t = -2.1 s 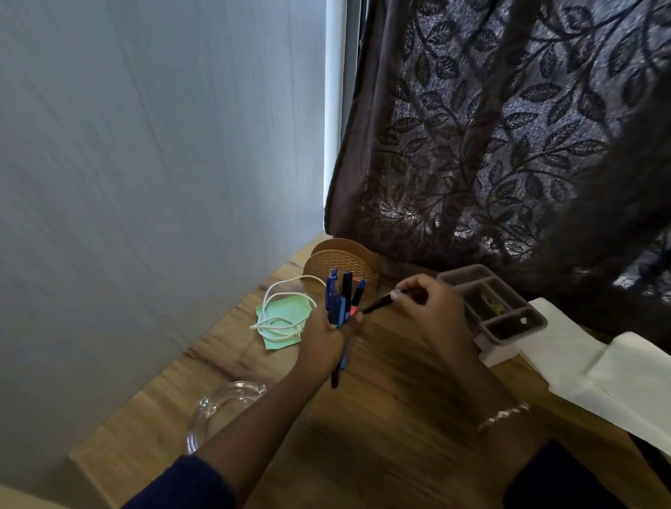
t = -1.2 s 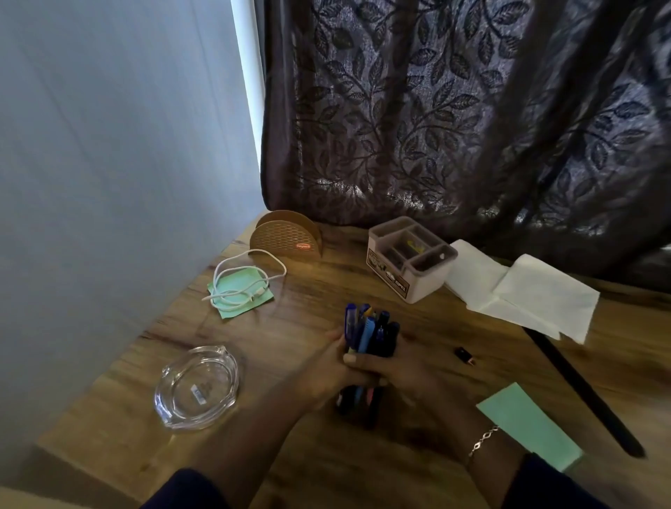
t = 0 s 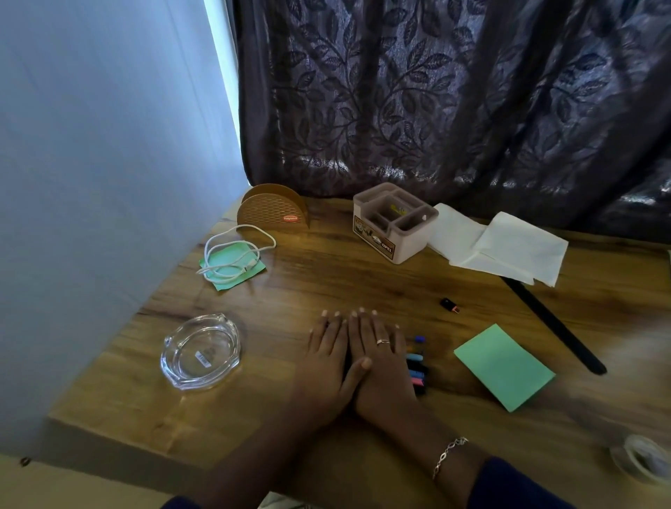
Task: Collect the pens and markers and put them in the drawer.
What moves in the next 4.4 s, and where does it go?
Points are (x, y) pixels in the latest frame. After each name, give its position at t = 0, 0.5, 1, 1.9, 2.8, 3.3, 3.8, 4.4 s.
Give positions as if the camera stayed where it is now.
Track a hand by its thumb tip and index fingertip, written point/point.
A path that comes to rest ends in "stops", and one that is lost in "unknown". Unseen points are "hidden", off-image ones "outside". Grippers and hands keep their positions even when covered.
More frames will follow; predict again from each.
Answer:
bunch of colored pens and markers: (404, 369) (380, 360) (366, 356) (373, 364) stops
wooden desk drawer: hidden (344, 470) (344, 470) (334, 478) outside outside outside outside
left hand: (363, 357)/(347, 310) (378, 376)/(356, 318) (352, 383)/(334, 328) (263, 488)/(312, 480) outside outside outside outside
right hand: (335, 361)/(348, 310) (345, 368)/(359, 315) (353, 374)/(366, 328) outside outside outside outside outside

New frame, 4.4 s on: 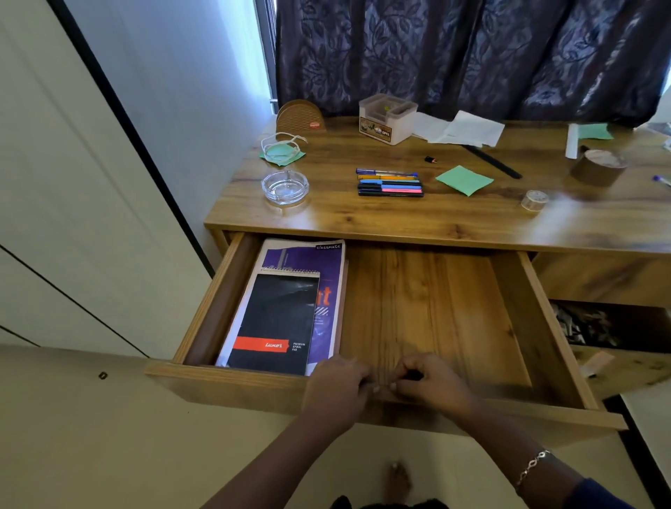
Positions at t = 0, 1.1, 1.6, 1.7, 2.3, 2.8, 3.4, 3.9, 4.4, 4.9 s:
bunch of colored pens and markers: (389, 184) (389, 184) (383, 185) (384, 185) (403, 166) (406, 184) (397, 275) (401, 278) (394, 295) (373, 344)
left hand: (376, 374)/(370, 372) (402, 206)/(380, 185) (399, 199)/(373, 191) (397, 198)/(374, 192) (400, 177)/(377, 175) (422, 189)/(408, 178) (402, 257)/(406, 240) (414, 283)/(420, 266) (408, 291)/(413, 271) (386, 320)/(382, 311)
right hand: (389, 384)/(387, 386) (395, 202)/(393, 159) (387, 198)/(383, 168) (388, 194)/(383, 172) (391, 178)/(390, 174) (398, 193)/(392, 181) (387, 288)/(377, 276) (390, 300)/(381, 282) (442, 281)/(441, 265) (359, 349)/(349, 344)

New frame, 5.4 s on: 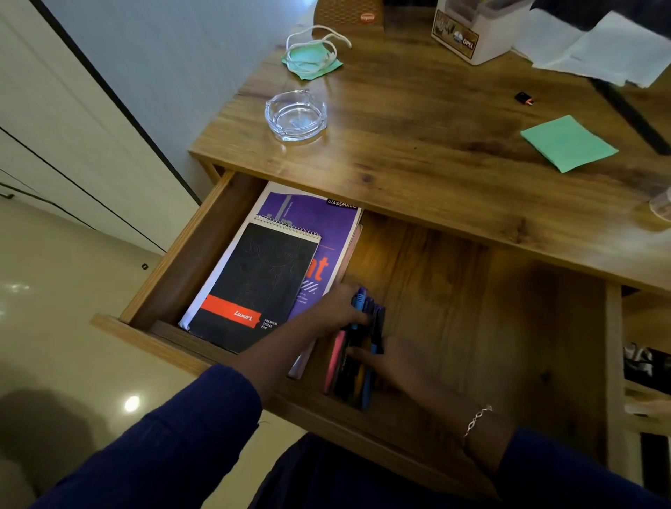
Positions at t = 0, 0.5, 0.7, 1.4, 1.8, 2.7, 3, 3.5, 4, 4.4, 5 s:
bunch of colored pens and markers: (355, 352) (357, 360) (361, 361) (355, 358) (352, 357) (339, 371) (326, 395) (326, 395) (326, 395) hidden hidden
wooden desk drawer: (335, 432) (335, 432) (335, 432) (335, 432) (335, 432) (335, 432) (335, 432) (335, 413) (367, 324) (388, 277) (398, 248)
left hand: (369, 322)/(371, 303) (372, 359)/(386, 297) (356, 374)/(382, 309) (349, 372)/(376, 317) (363, 335)/(379, 294) (350, 309)/(359, 273) (341, 339)/(349, 302) (337, 374)/(342, 341) (365, 321)/(362, 245) (388, 250)/(392, 191) (399, 209)/(400, 193)
right hand: (347, 347)/(359, 355) (377, 348)/(395, 351) (369, 384)/(377, 330) (360, 374)/(385, 328) (400, 325)/(393, 304) (390, 341)/(389, 315) (362, 368)/(367, 340) (333, 383)/(347, 365) (356, 335)/(387, 271) (385, 260)/(411, 198) (397, 222)/(407, 192)

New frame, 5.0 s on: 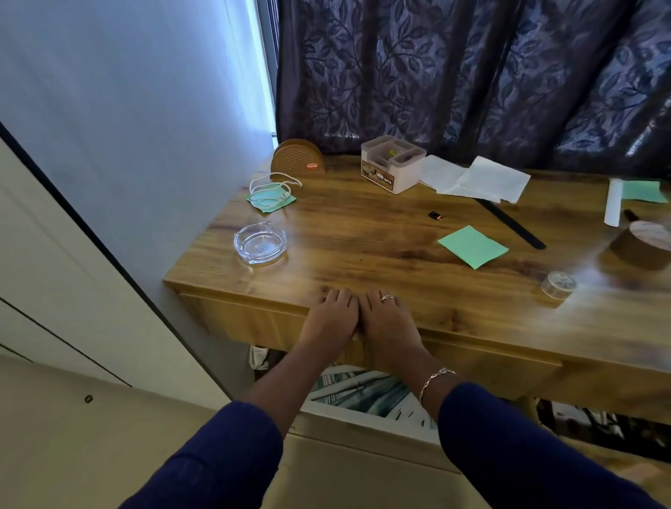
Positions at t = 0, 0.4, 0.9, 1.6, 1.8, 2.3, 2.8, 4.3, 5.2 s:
clear pen with blue cap: outside outside outside outside outside outside outside outside (589, 218)
black marker: (632, 217) (632, 217) (632, 217) (632, 217) (632, 217) (632, 217) (632, 217) outside (593, 220)
brown pen with silver clip: hidden hidden outside outside outside outside outside outside (643, 238)
left hand: (354, 313)/(353, 298) (376, 313)/(368, 293) (496, 275)/(495, 244) (665, 259)/outside outside outside outside outside (538, 218)/(531, 214)
right hand: (355, 324)/(359, 297) (381, 321)/(374, 298) (494, 306)/(497, 283) (664, 280)/(653, 270) outside outside outside outside (575, 220)/(571, 221)

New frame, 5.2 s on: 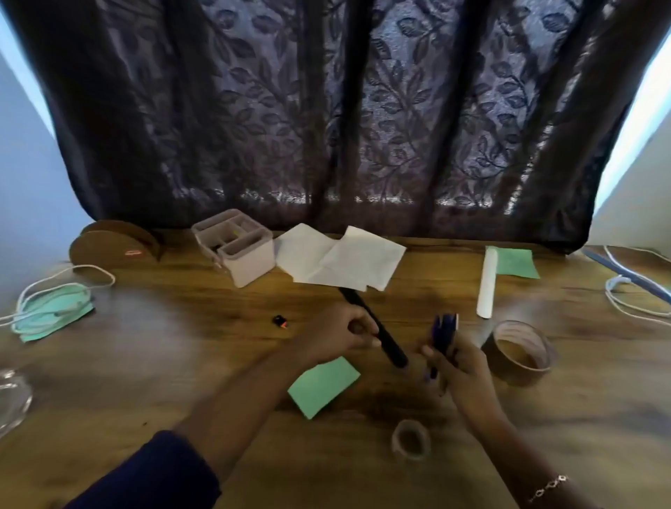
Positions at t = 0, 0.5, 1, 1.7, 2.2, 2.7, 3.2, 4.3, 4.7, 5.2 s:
clear pen with blue cap: (437, 344) (309, 378) hidden hidden (169, 415) stops
black marker: (446, 342) (318, 380) (180, 398) (166, 418) (171, 420) stops
brown pen with silver clip: (498, 371) (333, 381) hidden hidden (175, 434) stops
left hand: (382, 341)/(377, 332) (295, 344)/(303, 338) (104, 412)/(124, 388) (102, 455)/(158, 383) outside/(68, 500) outside outside outside outside outside
right hand: (421, 347)/(421, 344) (307, 380)/(296, 368) (201, 409)/(196, 385) (158, 432)/(196, 403) outside outside outside outside outside outside

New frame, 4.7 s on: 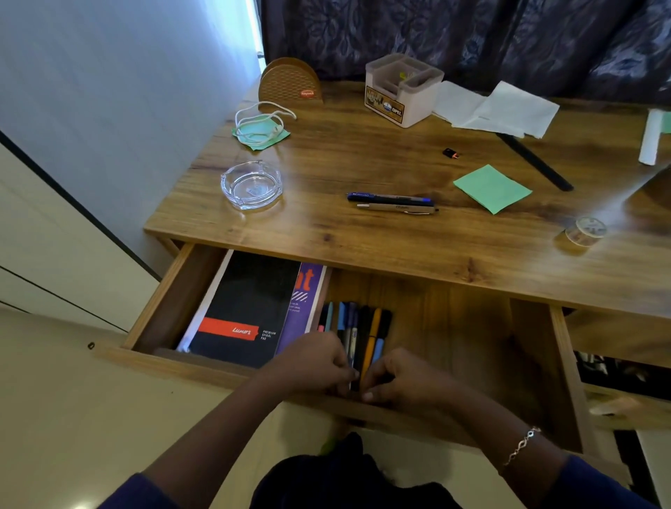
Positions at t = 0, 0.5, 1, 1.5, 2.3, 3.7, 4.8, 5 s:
bunch of colored pens and markers: (354, 336) (354, 336) (354, 336) (354, 336) (354, 336) (344, 374) (335, 375) (336, 370)
wooden desk drawer: (346, 409) (338, 439) stops
clear pen with blue cap: (390, 197) (390, 197) (382, 197) (391, 253) (408, 363) (378, 382) (365, 374) (365, 374)
black marker: (391, 202) (391, 202) (385, 200) (394, 203) (426, 366) (406, 381) (384, 381) (374, 378)
brown pen with silver clip: (397, 209) (397, 209) (388, 207) (396, 211) (413, 363) (381, 382) stops
left hand: (359, 365)/(346, 380) (355, 287)/(361, 287) (360, 231)/(356, 207) (362, 225)/(356, 202) (418, 329)/(417, 305) (389, 404)/(399, 331) (353, 400)/(358, 318) (349, 400)/(351, 316)
right hand: (361, 394)/(355, 394) (373, 313)/(363, 307) (390, 211)/(378, 182) (395, 210)/(389, 191) (395, 357)/(391, 343) (399, 389)/(408, 393) (383, 393)/(386, 398) (387, 380)/(391, 392)

